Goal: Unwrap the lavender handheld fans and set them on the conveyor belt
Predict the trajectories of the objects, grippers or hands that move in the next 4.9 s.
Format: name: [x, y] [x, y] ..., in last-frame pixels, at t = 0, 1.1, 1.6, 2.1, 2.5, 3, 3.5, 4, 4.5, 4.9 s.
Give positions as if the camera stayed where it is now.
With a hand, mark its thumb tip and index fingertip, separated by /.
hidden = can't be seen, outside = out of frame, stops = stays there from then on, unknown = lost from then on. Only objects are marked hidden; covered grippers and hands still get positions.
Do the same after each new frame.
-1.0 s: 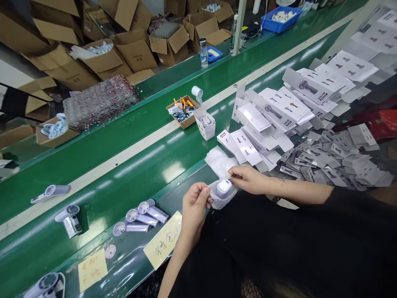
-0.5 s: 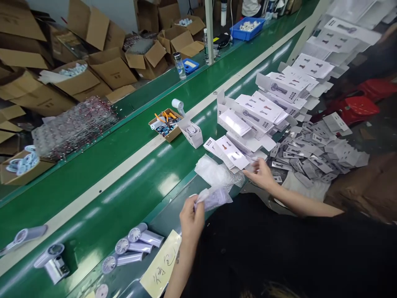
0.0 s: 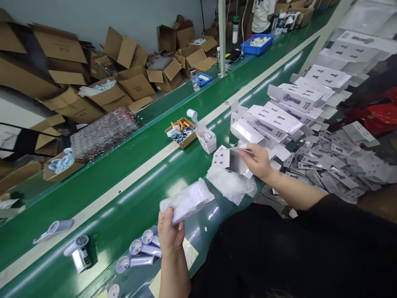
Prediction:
lavender handheld fan: [189, 200] [189, 148] hidden hidden hidden hidden hidden hidden hidden hidden
lavender handheld fan: [158, 238] [158, 238] [158, 238] [190, 208] [270, 180] [260, 198] [242, 203] [246, 209] [245, 212] [251, 220]
bubble wrap bag: [186, 202] [189, 148] hidden hidden hidden hidden hidden hidden hidden hidden
bubble wrap bag: hidden hidden hidden hidden [226, 181] [211, 184] [210, 190] [211, 196] [224, 201] [236, 192]
white product box: [231, 160] [190, 154] [184, 163] [190, 157] stops
left hand: [171, 209]/[170, 207] [192, 154]/[189, 149] [166, 208]/[165, 211] [200, 206]/[205, 213] [240, 190]/[242, 188] [215, 202]/[216, 195] [216, 204]/[218, 204] [215, 211]/[213, 208] [229, 213]/[225, 211] [237, 202]/[236, 203]
right hand: [239, 153]/[238, 149] [190, 151]/[189, 151] [181, 157]/[179, 158] [199, 178]/[201, 179] [264, 176]/[262, 173] [256, 192]/[253, 191] [242, 200]/[232, 195] [243, 207]/[232, 204] [245, 209]/[242, 205] [248, 219]/[241, 205]

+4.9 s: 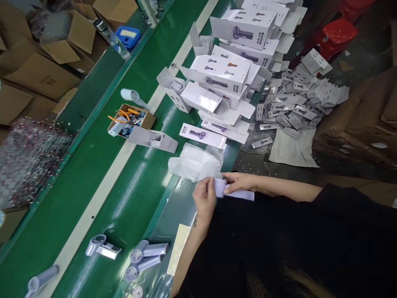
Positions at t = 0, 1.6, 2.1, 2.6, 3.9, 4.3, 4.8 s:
lavender handheld fan: [231, 190] [189, 198] [163, 194] [131, 189] [149, 149] hidden hidden
bubble wrap bag: [208, 172] [186, 201] [159, 198] [126, 195] [149, 149] hidden hidden
white product box: [153, 140] [153, 140] [153, 140] [153, 140] [160, 113] stops
white product box: [203, 136] [195, 133] [192, 131] [151, 147] [160, 150] [144, 147] [153, 144]
left hand: [211, 183]/[211, 183] [170, 213]/[174, 208] unknown
right hand: [225, 194]/[218, 181] [215, 143]/[211, 142] [210, 144]/[198, 147] [134, 143]/[131, 147] [151, 112]/[142, 115] unknown

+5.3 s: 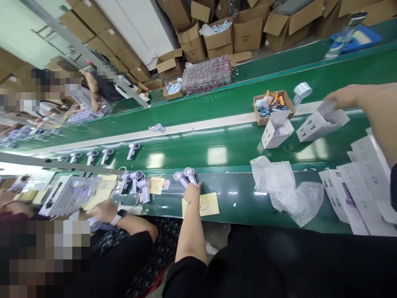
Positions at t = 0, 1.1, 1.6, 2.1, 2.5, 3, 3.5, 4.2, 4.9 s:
lavender handheld fan: [192, 177] [292, 207] [287, 214] [294, 213] [303, 212] [295, 207] [242, 187] [247, 197] [249, 190]
bubble wrap bag: hidden [274, 184] [267, 175] [259, 196] [305, 218] [296, 207] [243, 189] [245, 201] [251, 192]
white product box: [319, 124] [396, 120] stops
white product box: hidden hidden hidden hidden hidden outside outside [307, 188] [255, 195]
left hand: [198, 183]/[194, 186] [273, 194]/[275, 196] [264, 204]/[267, 204] [276, 204]/[273, 204] [289, 214]/[280, 198] [285, 200]/[280, 197] [230, 184]/[225, 181] [227, 197]/[222, 191] [255, 205]/[256, 194]
right hand: [323, 84]/[336, 102] [297, 205]/[285, 196] [282, 204]/[284, 200] unknown

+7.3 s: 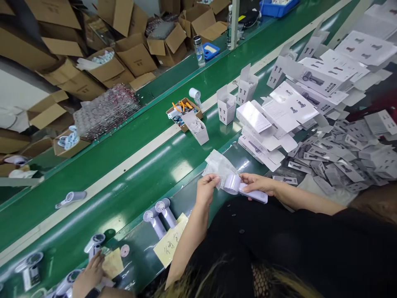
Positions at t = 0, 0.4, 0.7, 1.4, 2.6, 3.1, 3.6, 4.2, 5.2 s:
lavender handheld fan: [244, 188] [241, 190] [242, 195] [239, 197] [224, 176] [185, 186] [175, 174] [181, 132] hidden
lavender handheld fan: [166, 212] [166, 212] [166, 212] [166, 212] [166, 212] [166, 212] [166, 212] [166, 212] [164, 204]
bubble wrap bag: [216, 172] [214, 175] [216, 173] [216, 174] [218, 177] [182, 187] [172, 177] [182, 135] hidden
white product box: hidden hidden hidden hidden [265, 138] [257, 136] [212, 128] [183, 130] [177, 142]
left hand: [220, 177]/[219, 179] [219, 181]/[219, 177] [223, 186]/[225, 187] [223, 201]/[227, 200] [206, 178]/[205, 176] [174, 191]/[172, 189] [165, 185]/[162, 182] [182, 137]/[178, 139] [169, 193]/[165, 192]
right hand: [246, 192]/[235, 181] [241, 194]/[233, 184] [238, 196]/[230, 179] [229, 190]/[229, 177] [255, 141]/[260, 141] [244, 140]/[256, 135] [217, 144]/[223, 135] [193, 146]/[188, 136] [191, 142]/[182, 134]

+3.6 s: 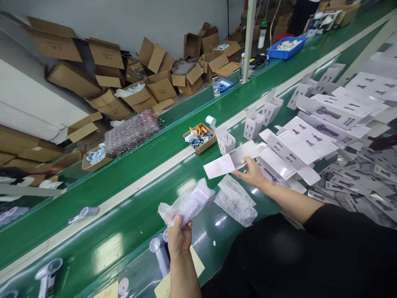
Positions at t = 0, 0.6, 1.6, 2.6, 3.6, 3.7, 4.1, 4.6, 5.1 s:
lavender handheld fan: [192, 203] [200, 160] hidden hidden hidden hidden hidden hidden hidden
lavender handheld fan: [167, 238] [167, 238] [172, 231] [264, 206] [251, 228] [254, 228] [248, 227] [255, 232] [253, 222]
bubble wrap bag: [187, 204] [200, 160] hidden hidden hidden hidden hidden hidden hidden
bubble wrap bag: [236, 204] [236, 204] [236, 204] [236, 205] [226, 213] [222, 205] [215, 208] [227, 213] [256, 223]
white product box: [233, 160] [202, 157] [195, 167] [213, 162] stops
left hand: [181, 214]/[177, 209] [199, 162]/[195, 164] [181, 221]/[177, 219] [224, 199]/[225, 199] [226, 223]/[227, 220] [229, 230]/[231, 226] [225, 235]/[226, 233] [241, 228]/[243, 224] [248, 232]/[251, 229]
right hand: [234, 172]/[240, 162] [209, 170]/[204, 161] [206, 167]/[198, 158] [260, 199]/[256, 202] [249, 232]/[244, 228] [247, 232]/[244, 227] [245, 233]/[245, 226] [249, 225]/[252, 221] [272, 231]/[277, 231]

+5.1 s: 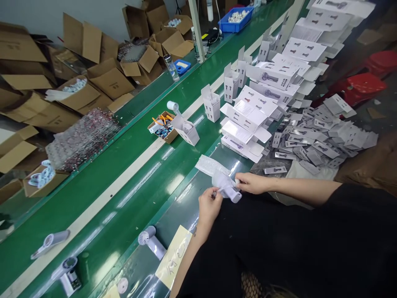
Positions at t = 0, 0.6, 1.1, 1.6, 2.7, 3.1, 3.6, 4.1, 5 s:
lavender handheld fan: [227, 187] [225, 184] [198, 187] [173, 191] [178, 175] hidden hidden hidden hidden
lavender handheld fan: [152, 243] [152, 243] [152, 243] [152, 243] [152, 243] [149, 241] [221, 164] [221, 168] [229, 196]
bubble wrap bag: [225, 185] [226, 184] [194, 188] [165, 195] [176, 175] hidden hidden hidden hidden
bubble wrap bag: [211, 166] [211, 166] [211, 166] [211, 166] [211, 166] [211, 166] [211, 166] [210, 161] [215, 180]
white product box: [241, 139] [241, 139] [236, 143] [195, 185] [175, 173] [166, 149] [171, 140] stops
left hand: [218, 193]/[221, 190] [226, 188]/[226, 184] [182, 189]/[180, 192] [161, 203]/[158, 204] [170, 215]/[168, 210] [161, 237]/[162, 243] [194, 166]/[197, 170] [212, 172]/[211, 172] [207, 187]/[208, 186]
right hand: [235, 185]/[239, 184] [234, 171]/[232, 168] [237, 152]/[240, 154] [199, 189]/[195, 184] [190, 175]/[179, 167] [176, 151]/[166, 142] [214, 160]/[215, 161] [221, 166]/[215, 167] [229, 193]/[215, 185]

